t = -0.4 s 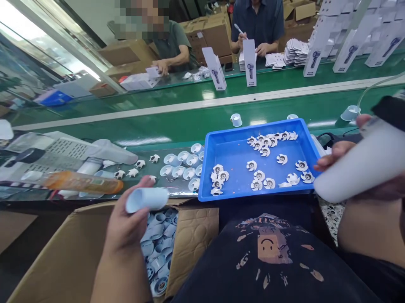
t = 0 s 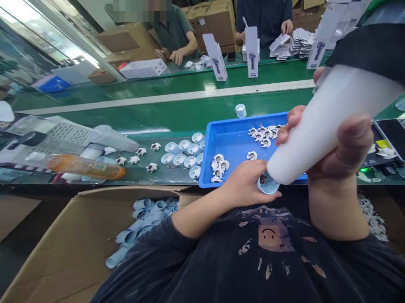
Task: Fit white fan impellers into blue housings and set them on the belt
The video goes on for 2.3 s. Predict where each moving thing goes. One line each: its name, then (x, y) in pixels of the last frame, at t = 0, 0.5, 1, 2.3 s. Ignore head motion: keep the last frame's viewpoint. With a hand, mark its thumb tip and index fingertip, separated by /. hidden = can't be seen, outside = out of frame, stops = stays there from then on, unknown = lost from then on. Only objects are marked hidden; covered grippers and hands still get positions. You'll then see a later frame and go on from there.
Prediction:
light blue fan housing: (268, 182) (278, 187) (247, 169) (247, 169)
large white dispenser bottle: (335, 114) (334, 122) (381, 143) (365, 183)
left hand: (280, 193)/(276, 174) (288, 195)/(282, 179) (253, 181)/(254, 158) (244, 176)/(244, 157)
right hand: (352, 103)/(296, 120) (389, 84)/(306, 122) outside/(382, 97) (262, 157)/(265, 156)

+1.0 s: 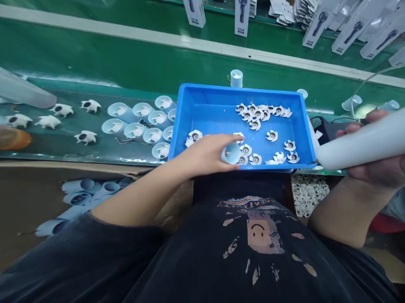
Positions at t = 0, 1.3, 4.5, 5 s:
light blue fan housing: (231, 153) (221, 152) (225, 72) (225, 72)
large white dispenser bottle: (367, 141) (337, 175) stops
left hand: (240, 168)/(243, 141) (230, 162)/(231, 139) unknown
right hand: outside/(404, 91) (254, 142)/(254, 141) unknown

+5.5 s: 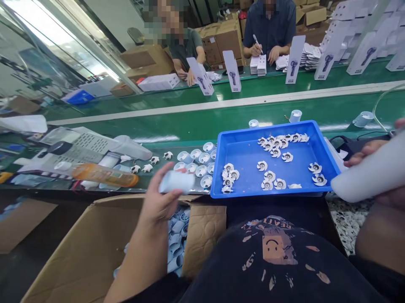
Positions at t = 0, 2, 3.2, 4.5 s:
light blue fan housing: (177, 183) (222, 168) (215, 162) (250, 186)
large white dispenser bottle: (375, 171) (332, 169) stops
left hand: (184, 185)/(177, 166) (218, 177)/(210, 161) (193, 173)/(185, 156) (245, 181)/(243, 165)

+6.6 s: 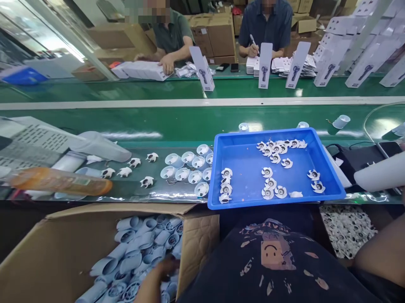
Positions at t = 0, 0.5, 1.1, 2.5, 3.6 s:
light blue fan housing: hidden (165, 185) (304, 210) (169, 205) (172, 212)
large white dispenser bottle: (382, 173) (383, 170) (386, 162) hidden (347, 196)

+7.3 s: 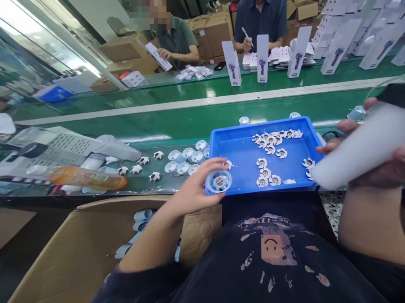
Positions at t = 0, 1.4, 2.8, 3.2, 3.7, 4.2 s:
light blue fan housing: (218, 182) (176, 190) (186, 183) (234, 178) (253, 171) (263, 149)
large white dispenser bottle: (364, 147) (354, 156) stops
white fan impeller: hidden hidden (253, 167) (243, 176) (250, 168) (256, 159)
left hand: (224, 191)/(230, 173) (178, 188)/(176, 178) (205, 186)/(193, 172) (248, 182)/(247, 166) (262, 176)/(261, 162) (265, 168)/(262, 146)
right hand: (390, 139)/(352, 101) (250, 169)/(248, 158) (252, 170)/(250, 168) (244, 178)/(240, 172) (254, 178)/(252, 179) (288, 189)/(284, 171)

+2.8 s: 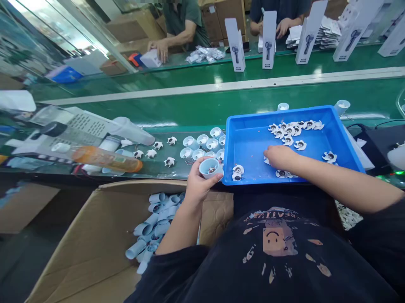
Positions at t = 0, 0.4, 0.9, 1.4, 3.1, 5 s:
light blue fan housing: (210, 169) (267, 167) (301, 159) (305, 137) hidden (288, 102)
large white dispenser bottle: (398, 157) (398, 157) (398, 157) (398, 157) outside outside
white fan impeller: (268, 159) (265, 167) (273, 159) (280, 150) hidden hidden
left hand: (224, 174)/(211, 160) (268, 173)/(268, 157) (287, 167)/(287, 153) (289, 160)/(288, 136) (271, 105)/(261, 95) (267, 196)/(269, 162)
right hand: (267, 162)/(265, 160) (266, 168)/(262, 162) (280, 169)/(277, 170) (319, 183)/(315, 164) outside unknown

